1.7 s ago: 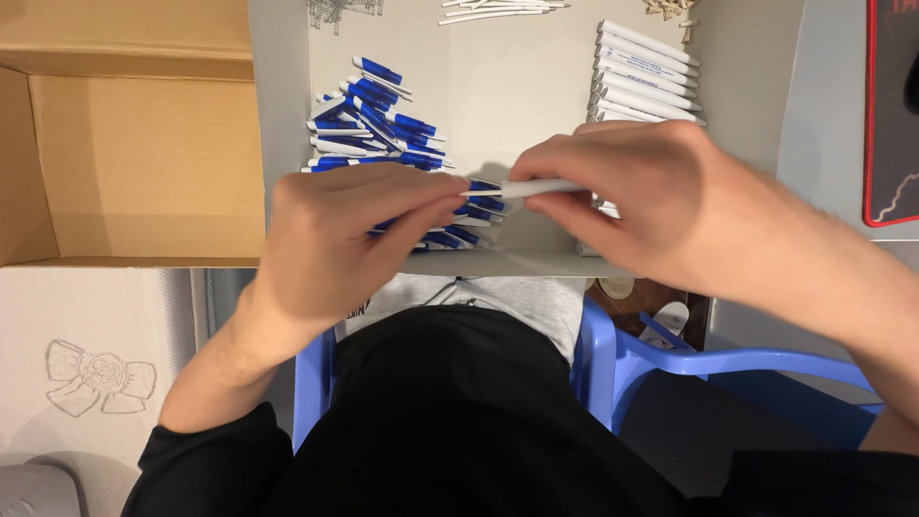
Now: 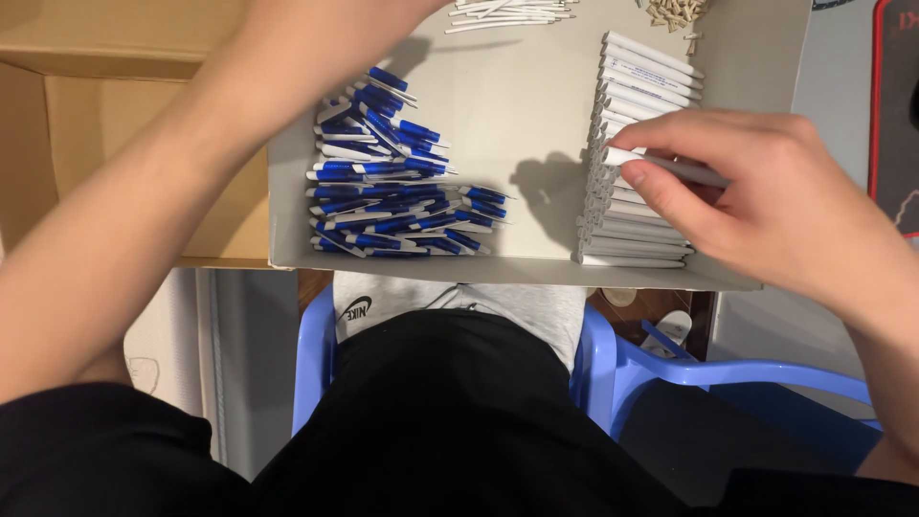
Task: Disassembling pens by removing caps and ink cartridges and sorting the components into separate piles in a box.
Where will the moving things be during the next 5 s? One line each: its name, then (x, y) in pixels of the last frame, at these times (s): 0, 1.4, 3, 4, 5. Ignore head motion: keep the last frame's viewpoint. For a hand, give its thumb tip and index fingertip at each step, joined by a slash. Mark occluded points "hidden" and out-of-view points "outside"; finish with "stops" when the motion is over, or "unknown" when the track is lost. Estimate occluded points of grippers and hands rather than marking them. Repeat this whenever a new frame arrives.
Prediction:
white pen barrel: (672, 168) (616, 152) (673, 171) hidden hidden
left hand: (416, 12)/(390, 35) (530, 178)/(523, 219) (344, 15)/(340, 16) (314, 172)/(318, 91) (207, 153)/(214, 78)
right hand: (633, 172)/(620, 157) (604, 153)/(610, 146) (656, 176)/(649, 164) (726, 152)/(783, 68) (753, 151)/(802, 81)

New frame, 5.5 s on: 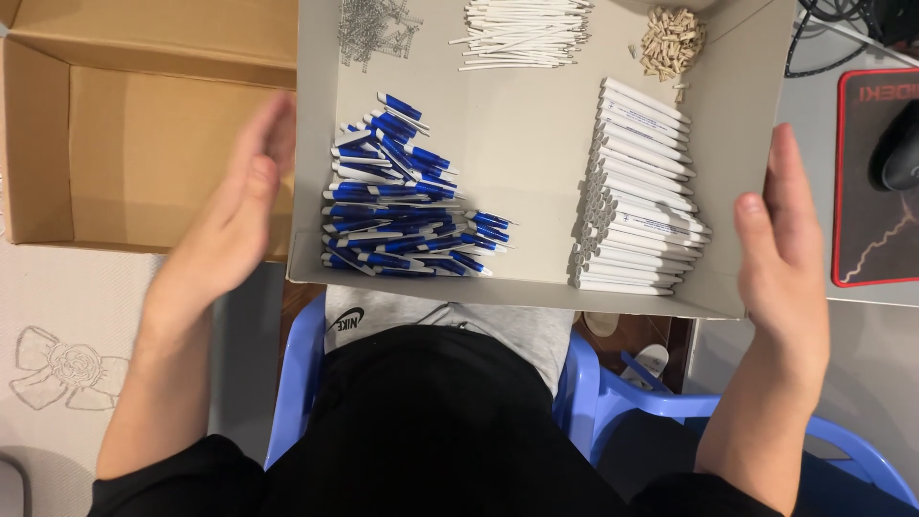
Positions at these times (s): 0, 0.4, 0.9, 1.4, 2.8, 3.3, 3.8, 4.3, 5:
bunch of blue pen caps: (396, 203) (396, 203) (409, 210) (408, 202) (416, 207) stops
left hand: (260, 161)/(273, 94) (397, 272)/(455, 149) (397, 283)/(440, 155) (385, 272)/(451, 157) (384, 268)/(437, 168) (388, 264)/(441, 177) (404, 245)/(452, 147) (397, 234)/(443, 103) (386, 270)/(457, 185)
right hand: (751, 198)/(790, 137) (704, 236)/(709, 200) (688, 226)/(679, 207) (686, 222)/(678, 206) (664, 225)/(663, 210) stops

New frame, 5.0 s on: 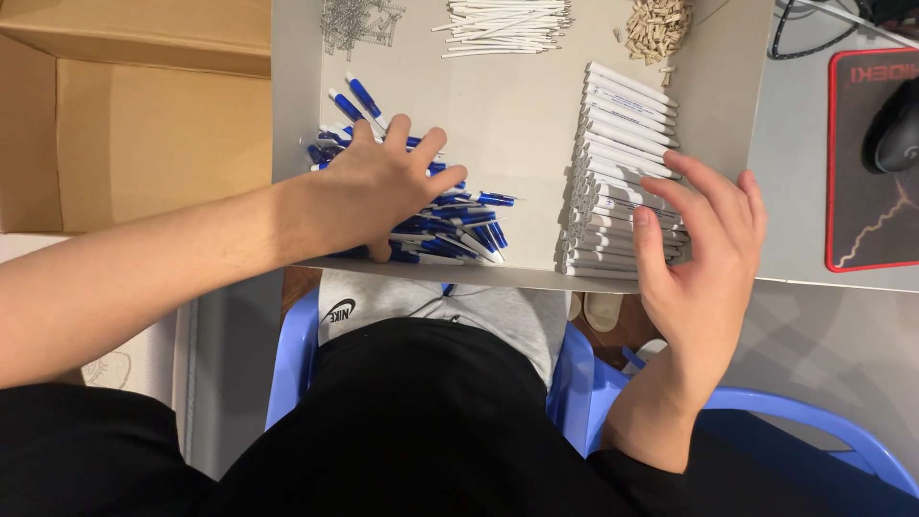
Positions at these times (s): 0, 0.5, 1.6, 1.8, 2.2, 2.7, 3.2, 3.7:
bunch of blue pen caps: (402, 194) (422, 207) (421, 214) (424, 208) (414, 186) stops
left hand: (372, 254)/(444, 170) (389, 198)/(442, 188) (435, 171)/(465, 151) (486, 227)/(516, 201) (464, 220)/(492, 188) (446, 29)/(447, 41) (455, 17)/(453, 26) outside/(430, 18)
right hand: (644, 204)/(642, 191) (645, 206)/(643, 193) (648, 213)/(640, 206) (645, 218)/(635, 209) (637, 210)/(631, 198) stops

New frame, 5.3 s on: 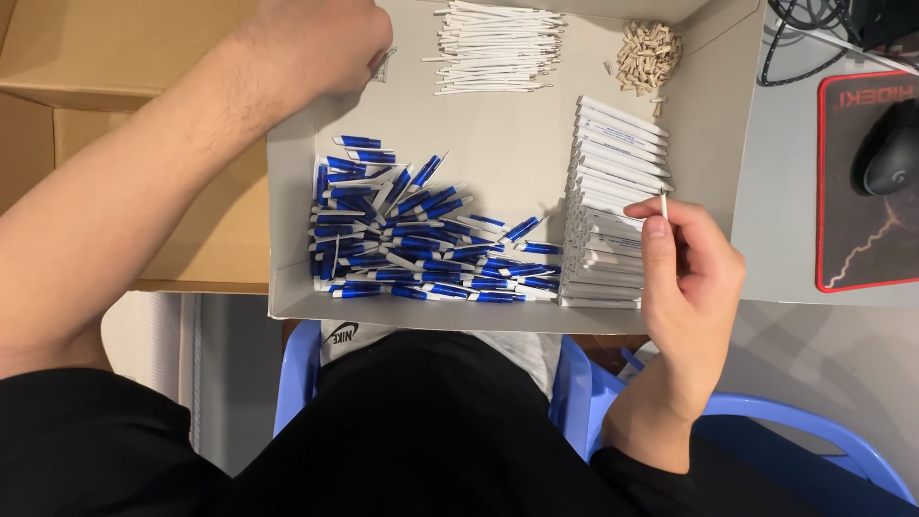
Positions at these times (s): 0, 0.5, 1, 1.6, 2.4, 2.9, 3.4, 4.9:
thin white ink refill: (666, 230) (652, 228) (538, 247) (516, 260) (515, 273) (527, 278) (516, 267) (387, 235)
small metal spring: hidden hidden (476, 238) (486, 255) (504, 271) hidden hidden hidden
white pen barrel: hidden hidden hidden hidden hidden hidden (631, 109) (609, 106)
left hand: (340, 53)/(346, 68) (411, 68)/(420, 80) (462, 237)/(462, 232) (474, 246)/(476, 253) (483, 248)/(487, 266) (524, 260)/(515, 271) (485, 246)/(498, 262) (408, 232)/(409, 229)
right hand: (658, 220)/(632, 216) (642, 221)/(617, 200) (543, 244)/(540, 250) (524, 258)/(522, 260) (529, 271)/(530, 277) (541, 275)/(533, 283) (541, 270)/(534, 270) (607, 104)/(610, 109)

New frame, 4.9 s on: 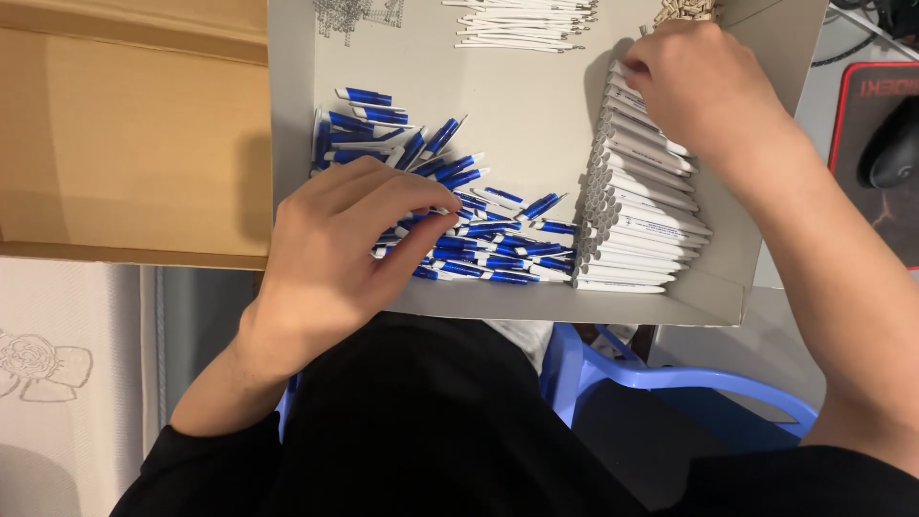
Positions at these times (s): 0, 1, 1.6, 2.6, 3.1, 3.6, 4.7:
thin white ink refill: (425, 214) (480, 205) (514, 245) (521, 247) (503, 232) (469, 196) (491, 199)
small metal spring: hidden (508, 204) (500, 272) (510, 259) (498, 225) (488, 192) hidden
white pen barrel: (649, 78) (558, 201) (544, 216) (567, 221) (561, 229) (584, 192) (572, 196)
left hand: (448, 211)/(452, 208) (480, 214)/(498, 192) (509, 251)/(515, 252) (516, 238)/(535, 237) (485, 250)/(498, 239) (462, 192)/(473, 177) (502, 225)/(519, 158)
right hand: (640, 74)/(640, 81) (540, 201)/(532, 192) (518, 225)/(511, 211) (534, 234)/(526, 224) (530, 233)/(532, 227) (560, 194)/(546, 180) (544, 205)/(524, 180)

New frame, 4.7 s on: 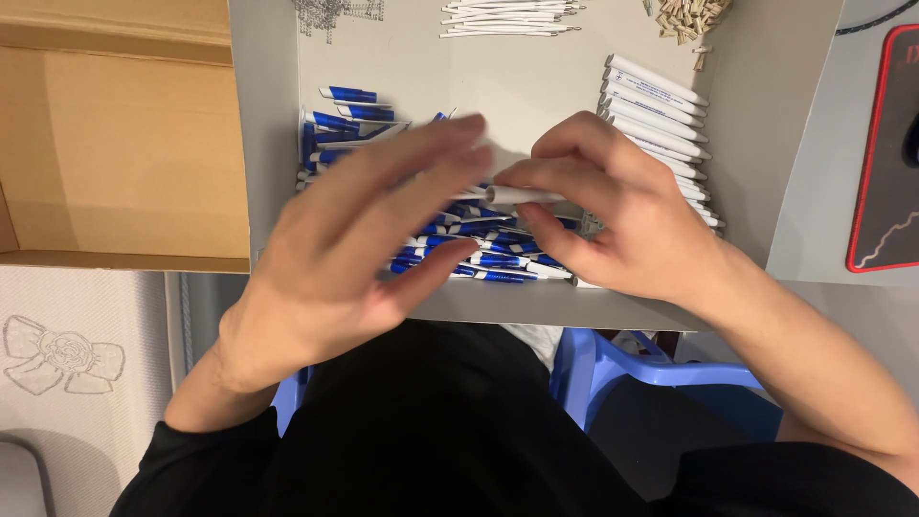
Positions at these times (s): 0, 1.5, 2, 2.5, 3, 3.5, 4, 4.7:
white pen barrel: (538, 195) (429, 225) (418, 215) (388, 189) (380, 209) (348, 208) (346, 230) (317, 287)
small beige plastic plunger: hidden hidden hidden hidden (444, 196) (407, 195) (414, 208) (452, 289)
blue pen cap with white clip: (428, 132) (428, 132) (428, 132) (428, 132) (428, 132) (428, 132) (446, 115) (567, 243)
left hand: (474, 226)/(477, 156) (414, 202)/(433, 194) (425, 215)/(416, 203) (391, 205)/(394, 203) (434, 229)/(412, 188) (406, 195)/(398, 185) (401, 210)/(408, 196) (450, 282)/(440, 291)
right hand: (527, 202)/(505, 176) (659, 2)/(673, 3) unknown

